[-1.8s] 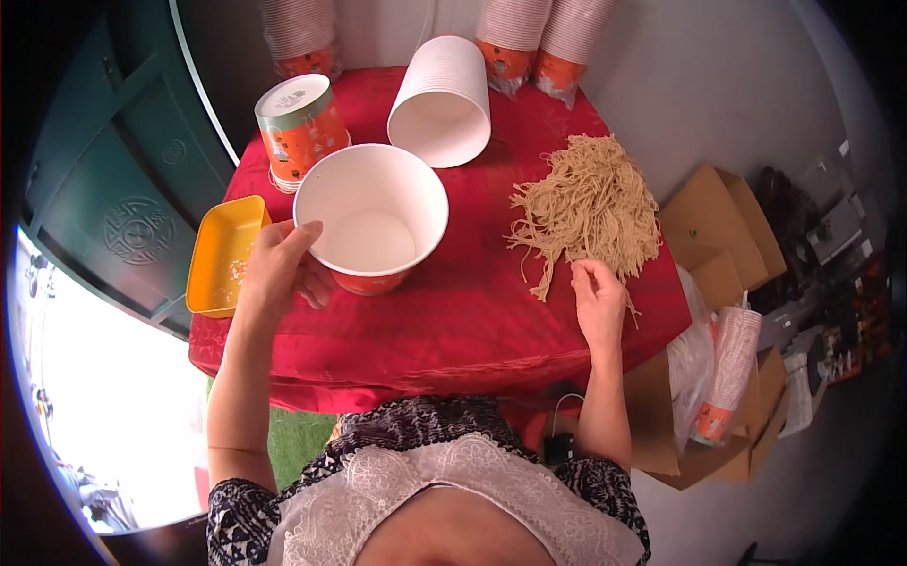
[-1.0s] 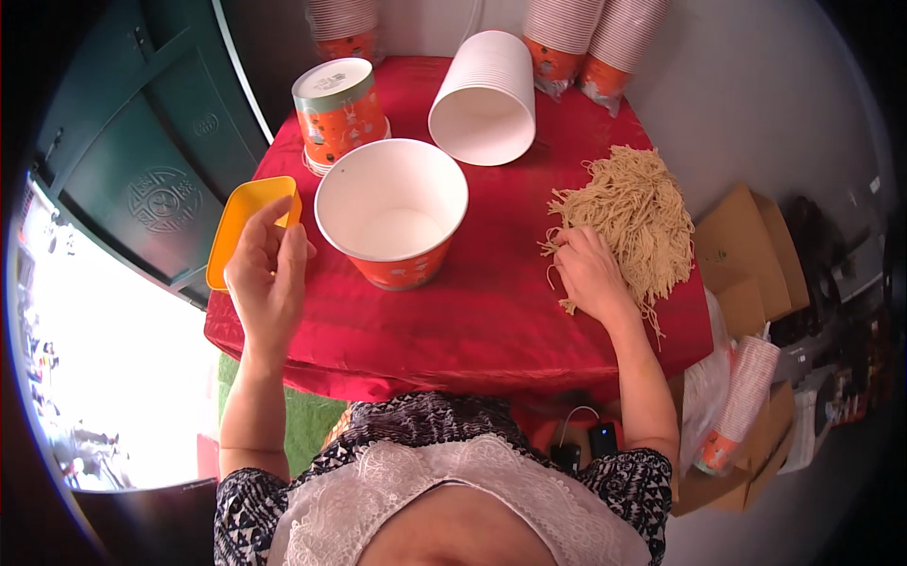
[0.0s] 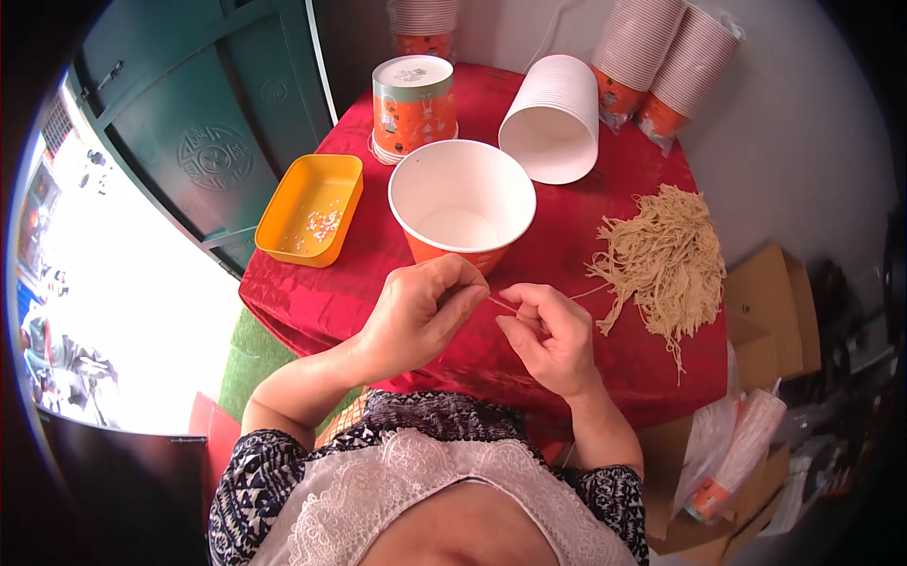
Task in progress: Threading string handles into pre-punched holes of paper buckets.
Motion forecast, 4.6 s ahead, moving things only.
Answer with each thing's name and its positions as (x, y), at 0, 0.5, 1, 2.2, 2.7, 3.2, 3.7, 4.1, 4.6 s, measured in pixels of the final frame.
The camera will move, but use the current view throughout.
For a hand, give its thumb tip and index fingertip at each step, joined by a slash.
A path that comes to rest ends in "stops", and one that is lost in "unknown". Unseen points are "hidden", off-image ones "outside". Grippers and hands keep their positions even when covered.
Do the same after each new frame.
single tan twine string: (507, 306) (530, 273) (527, 256) (521, 244) (586, 287) (580, 287) (579, 288) (501, 271) (497, 254)
left hand: (480, 295)/(477, 292) (461, 217)/(462, 211) (490, 235)/(503, 228) (508, 240)/(499, 243) (497, 245)/(485, 246) (481, 252)/(475, 255) (496, 247)/(488, 250) (493, 251)/(488, 259) (498, 262)/(493, 256)
right hand: (508, 319)/(512, 305) (535, 280)/(536, 283) (533, 263)/(533, 267) (524, 234)/(515, 257) (504, 234)/(508, 260) (506, 241)/(516, 257) (506, 248)/(520, 258) (509, 272)/(513, 276) (506, 253)/(506, 257)

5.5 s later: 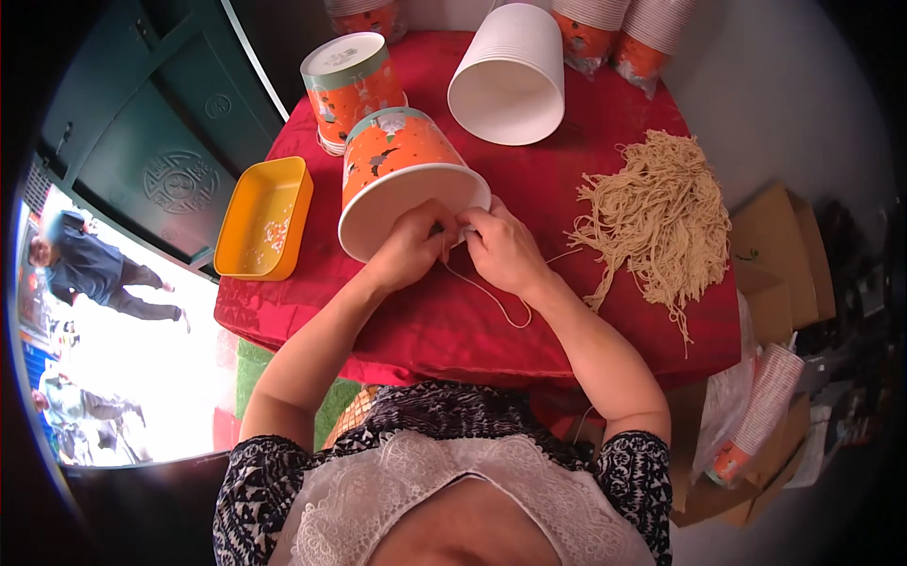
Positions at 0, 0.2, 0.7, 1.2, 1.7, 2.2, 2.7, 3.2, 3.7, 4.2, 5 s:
orange printed paper bucket: (410, 180) (409, 180) (421, 170) (431, 170) (425, 172) (434, 172) (434, 171) (430, 173) stops
left hand: (452, 237)/(451, 236) (451, 236)/(448, 232) (465, 235)/(459, 225) (469, 228)/(467, 227) (470, 233)/(465, 230) (470, 228)/(474, 215) (460, 231)/(458, 221) (463, 232)/(459, 226) (452, 221)/(453, 217) (474, 228)/(473, 233) (473, 235)/(471, 229)
right hand: (471, 232)/(464, 219) (467, 235)/(462, 219) (473, 223)/(475, 217) (488, 225)/(488, 220) (483, 231)/(481, 225) (489, 216)/(483, 207) (486, 216)/(476, 204) (484, 226)/(482, 221) (489, 238)/(484, 230) (498, 242)/(493, 234) (502, 224)/(498, 223)

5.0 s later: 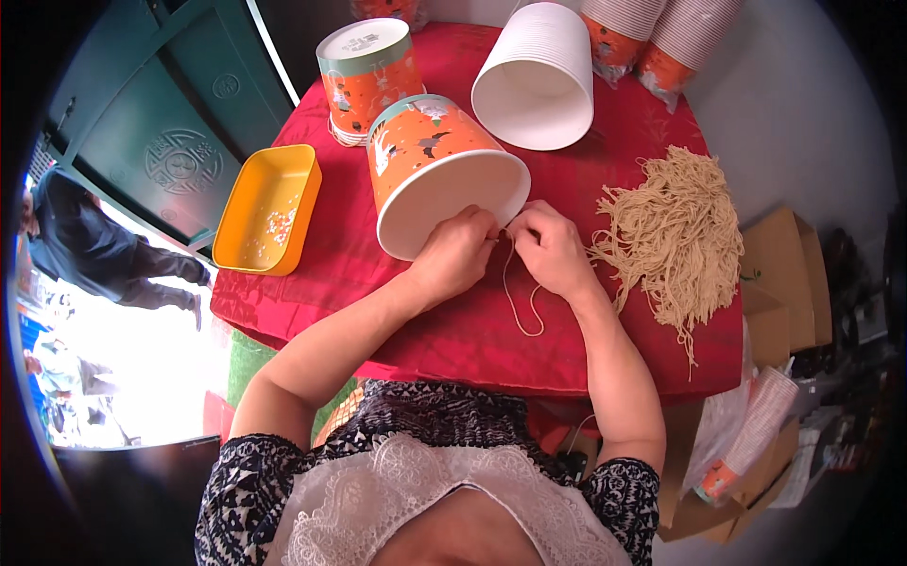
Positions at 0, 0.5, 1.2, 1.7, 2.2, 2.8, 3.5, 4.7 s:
left hand: (488, 240)/(487, 234) (490, 236)/(488, 232) (486, 220)/(485, 226) (475, 214)/(487, 216) (469, 235)/(475, 224) (471, 238)/(475, 237) (472, 234)/(473, 234) (468, 234)/(466, 233)
right hand: (519, 231)/(515, 230) (503, 232)/(516, 218) (496, 234)/(499, 225) (496, 230)/(497, 227) (494, 231)/(497, 231) (493, 232)/(497, 231) (491, 238)/(489, 232) (488, 234)/(489, 233)

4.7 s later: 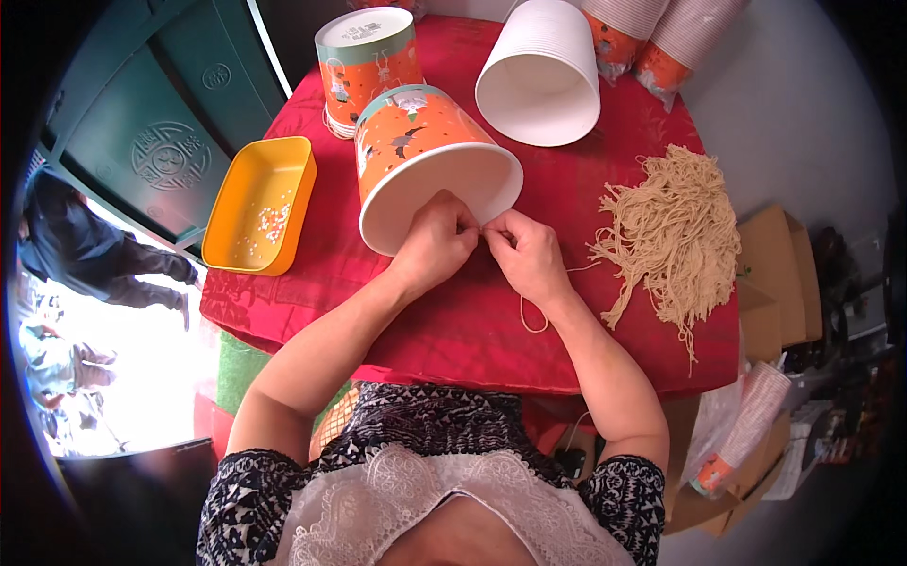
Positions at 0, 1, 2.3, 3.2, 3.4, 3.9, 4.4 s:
orange printed paper bucket: (431, 168) (430, 171) (412, 164) (402, 202) (385, 183) (457, 237) (479, 337)
single tan twine string: (531, 330) (530, 329) (537, 332) hidden hidden (544, 331) (580, 285)
left hand: (470, 231)/(467, 230) (464, 228)/(458, 227) (381, 255)/(392, 240) (382, 293)/(394, 253) (379, 270)/(404, 260) (413, 343)/(432, 321) (346, 391)/(394, 380)
right hand: (490, 231)/(491, 230) (499, 245)/(492, 240) (534, 221)/(527, 225) (500, 229)/(507, 225) (521, 232)/(516, 234) (587, 241)/(584, 259) (581, 277)/(583, 301)

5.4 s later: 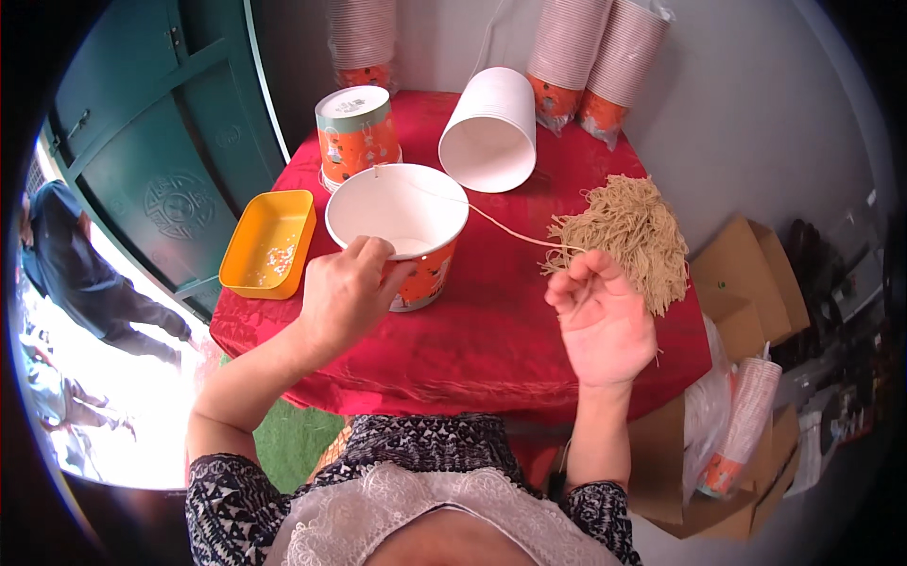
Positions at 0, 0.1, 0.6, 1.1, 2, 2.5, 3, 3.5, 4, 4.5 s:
orange printed paper bucket: (398, 229) (399, 234) (401, 237) (401, 237) (401, 237) (398, 238) (399, 238) (396, 237) (398, 236) (421, 194)
single tan twine string: (489, 218) (488, 231) (478, 226) (515, 235) (459, 230) (458, 231) (457, 232) (460, 233) (449, 231) (464, 215)
left hand: (405, 271)/(384, 256) (408, 283)/(391, 263) (483, 345)/(471, 312) (451, 331)/(445, 324) (403, 239)/(407, 233) (420, 265)/(437, 261) (429, 279)/(440, 279) (426, 267)/(421, 271) (416, 265)/(410, 267) (421, 257)/(418, 253)
right hand: (653, 304)/(593, 253) (636, 305)/(567, 241) (574, 328)/(517, 242) (529, 313)/(530, 278) (454, 297)/(463, 303) (451, 291)/(459, 297) (444, 287)/(452, 290) (445, 301)/(456, 283) (472, 260)/(470, 251) (474, 252)/(481, 259)

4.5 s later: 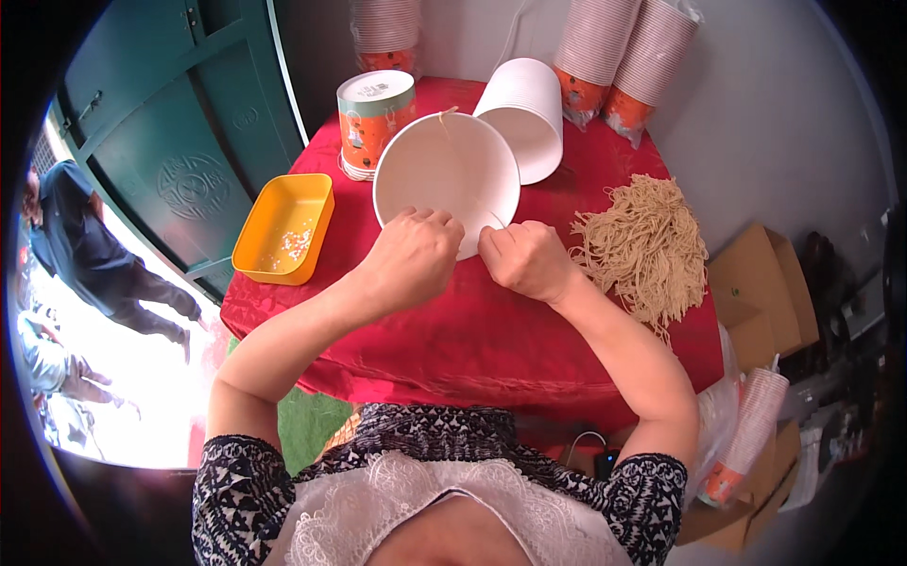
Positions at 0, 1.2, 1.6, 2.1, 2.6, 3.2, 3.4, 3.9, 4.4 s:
orange printed paper bucket: (446, 185) (438, 214) (439, 214) (435, 214) (434, 214) (444, 208) (442, 207) (438, 208) (445, 211)
single tan twine string: (489, 209) (433, 243) (435, 256) (428, 263) (428, 269) (449, 254) (445, 252) (441, 257) (449, 266)
left hand: (443, 250)/(440, 246) (464, 269)/(462, 271) (468, 289)/(467, 280) (464, 281)/(464, 278) (465, 279)/(465, 280) (473, 266)/(466, 269) (472, 264)/(464, 267) (465, 267)/(464, 272) (464, 265)/(472, 258)
right hand: (497, 247)/(504, 255) (498, 291)/(490, 278) (482, 288)/(477, 273) (481, 265)/(481, 255) (476, 273)/(479, 268) (486, 265)/(487, 267) (484, 273)/(484, 275) (487, 267)/(487, 262) (483, 266)/(480, 259)

